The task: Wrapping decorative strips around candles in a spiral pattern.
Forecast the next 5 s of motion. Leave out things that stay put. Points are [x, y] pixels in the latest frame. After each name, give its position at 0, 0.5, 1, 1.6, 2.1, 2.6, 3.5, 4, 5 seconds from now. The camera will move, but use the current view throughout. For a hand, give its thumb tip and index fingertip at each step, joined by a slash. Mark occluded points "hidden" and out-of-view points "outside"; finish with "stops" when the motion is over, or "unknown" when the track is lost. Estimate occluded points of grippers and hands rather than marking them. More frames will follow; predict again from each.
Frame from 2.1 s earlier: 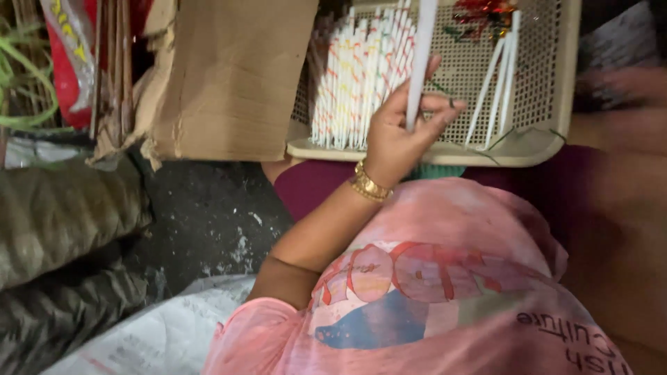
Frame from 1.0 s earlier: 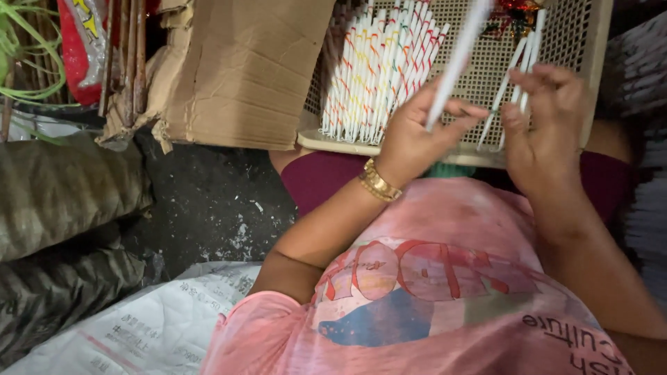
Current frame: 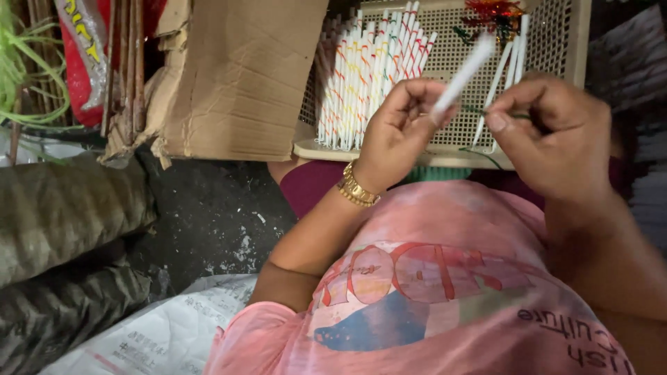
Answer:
white taper candle: [459, 81] [463, 102] [453, 120] [457, 116] [434, 142] [425, 136] [423, 85] [425, 81] [398, 67]
green foil strip: [490, 114] [493, 103] [498, 110] [473, 107] [476, 95] [461, 95] [425, 93] [427, 97] [400, 71]
left hand: [443, 114]/[445, 94] [456, 117]/[462, 86] [459, 118]/[465, 97] [473, 132]/[477, 93] [456, 115]/[468, 82] [446, 101]/[460, 74] [423, 61]/[421, 28] [419, 75]/[415, 44] [454, 115]/[450, 75]
right hand: [490, 110]/[498, 113] [476, 97]/[489, 99] [471, 107]/[486, 104] [471, 110]/[491, 105] [483, 98]/[487, 98] [474, 99]/[473, 100] [434, 109]/[439, 111] [437, 117]/[442, 119] [461, 107]/[472, 115]

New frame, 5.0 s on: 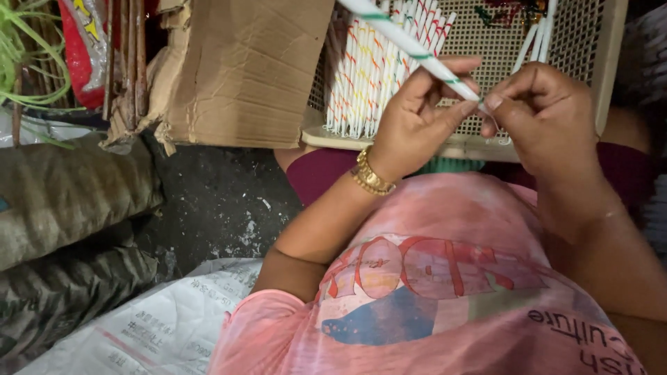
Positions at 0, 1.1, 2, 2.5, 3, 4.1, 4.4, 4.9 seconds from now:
white taper candle: [417, 52] [367, 47] hidden hidden hidden hidden hidden hidden
white taper candle: [523, 52] [523, 52] [523, 52] [527, 56] [463, 112] [567, 94] [551, 116] [554, 116]
green foil strip: [419, 56] [367, 47] hidden hidden hidden hidden hidden hidden
green foil strip: hidden hidden hidden hidden outside [561, 97] [561, 98] [552, 105]
left hand: [475, 106]/[474, 62] [466, 103]/[478, 87] [409, 102]/[400, 64] [482, 85]/[472, 89] [404, 85]/[428, 35] [551, 104]/[566, 64] [549, 111]/[561, 73] [549, 117]/[570, 82]
right hand: [483, 97]/[495, 106] [497, 96]/[513, 102] outside outside outside [565, 94]/[565, 88] [565, 91]/[574, 88] [559, 105]/[576, 105]

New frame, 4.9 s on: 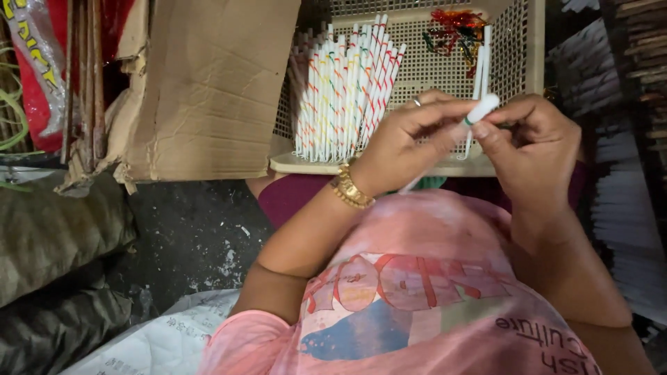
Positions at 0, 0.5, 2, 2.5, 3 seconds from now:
white taper candle: [453, 135] [428, 156] [418, 83] [418, 69] [415, 42]
green foil strip: [468, 123] [466, 114] [420, 91] [419, 65] [418, 55]
left hand: [464, 134]/[477, 103] [459, 139]/[466, 94] [424, 80]/[418, 60] [425, 72]/[416, 38] [422, 68]/[422, 35]
right hand: [476, 123]/[491, 121] [479, 115]/[485, 118] [428, 109]/[431, 112] [424, 108]/[429, 111] [431, 93]/[436, 93]

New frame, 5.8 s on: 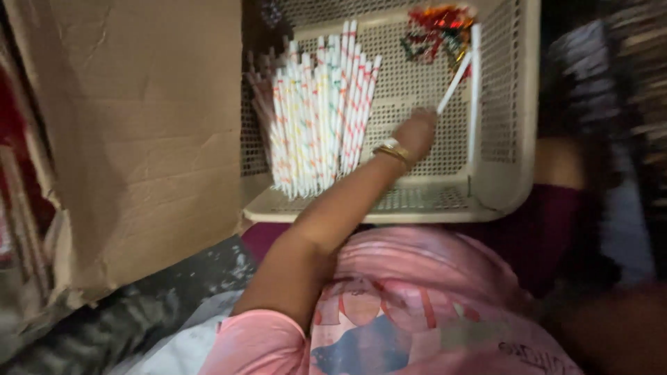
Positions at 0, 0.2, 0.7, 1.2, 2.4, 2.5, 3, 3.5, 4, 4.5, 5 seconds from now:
white taper candle: [450, 92] [404, 104] [404, 128] [423, 149] [390, 182] [390, 185] [390, 183] [345, 161] [363, 123] [366, 108] [350, 99]
green foil strip: hidden hidden hidden [436, 155] [410, 147] [410, 147] [409, 150] [338, 147] [353, 110] [361, 114] [344, 99]
left hand: [440, 134]/[433, 117] [407, 143]/[411, 125] [397, 134]/[415, 123] [423, 164]/[425, 130] [397, 162]/[410, 126] [402, 168]/[409, 129] [392, 163]/[404, 133] [300, 104]/[321, 67] [359, 131]/[352, 104] [362, 138]/[350, 93] [365, 144]/[363, 112]
right hand: outside/[660, 154] [564, 142]/[549, 129] [444, 161]/[432, 144] [438, 148]/[441, 131] [432, 152]/[434, 148] [432, 149]/[436, 148] [425, 150]/[428, 149] [381, 164]/[380, 164] [383, 153]/[384, 156] stops

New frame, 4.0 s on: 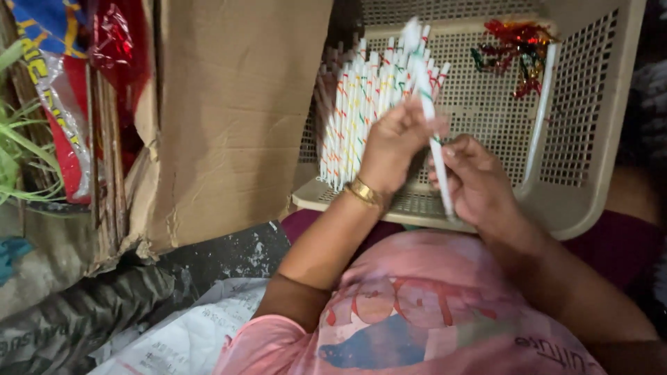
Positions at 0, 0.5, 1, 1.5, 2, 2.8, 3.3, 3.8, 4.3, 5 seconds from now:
white taper candle: [430, 120] [437, 106] [425, 93] [388, 90] [363, 107] [363, 104] hidden hidden hidden hidden
white taper candle: [541, 112] [541, 112] [541, 112] [541, 112] [541, 112] [541, 112] [537, 110] [492, 132] [431, 144] [440, 110]
green foil strip: [427, 104] [436, 109] [424, 91] [381, 83] [357, 102] [370, 108] hidden hidden hidden hidden
left hand: [434, 125]/[429, 98] [436, 131]/[428, 87] [440, 137]/[443, 105] [452, 158]/[448, 106] [446, 156]/[435, 108] [453, 148]/[456, 132] [354, 161]/[336, 132] [441, 132]/[440, 110] [416, 103]/[439, 111] [465, 115]/[468, 95]
right hand: [446, 152]/[446, 155] [447, 154]/[449, 154] [453, 153]/[454, 154] [470, 151]/[478, 159] [456, 157]/[473, 164] [460, 144]/[463, 158] [521, 133]/[523, 136] [481, 155]/[478, 155] [434, 122]/[436, 126] [515, 96]/[514, 90]

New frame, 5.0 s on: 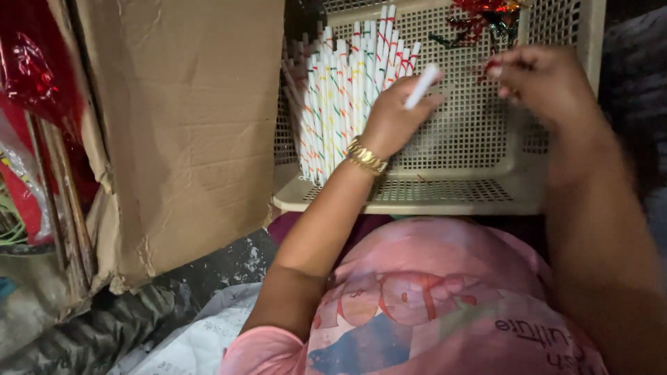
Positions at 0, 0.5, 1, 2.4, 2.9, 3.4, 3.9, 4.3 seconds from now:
white taper candle: [417, 94] [380, 109] [359, 133] [281, 166] [280, 148] [376, 202] [386, 202] [373, 209]
red foil strip: [490, 69] [467, 105] [403, 122] [443, 154] [451, 139] [474, 230] [437, 207] [436, 210]
left hand: [443, 96]/[444, 75] [414, 111]/[418, 110] [402, 123]/[400, 115] [306, 139]/[307, 136] [288, 113]/[290, 104] [401, 182]/[415, 159] [421, 214]/[427, 197] [401, 216]/[410, 205]
right hand: [492, 69]/[490, 63] [517, 107]/[519, 99] [611, 99]/[621, 77] unknown

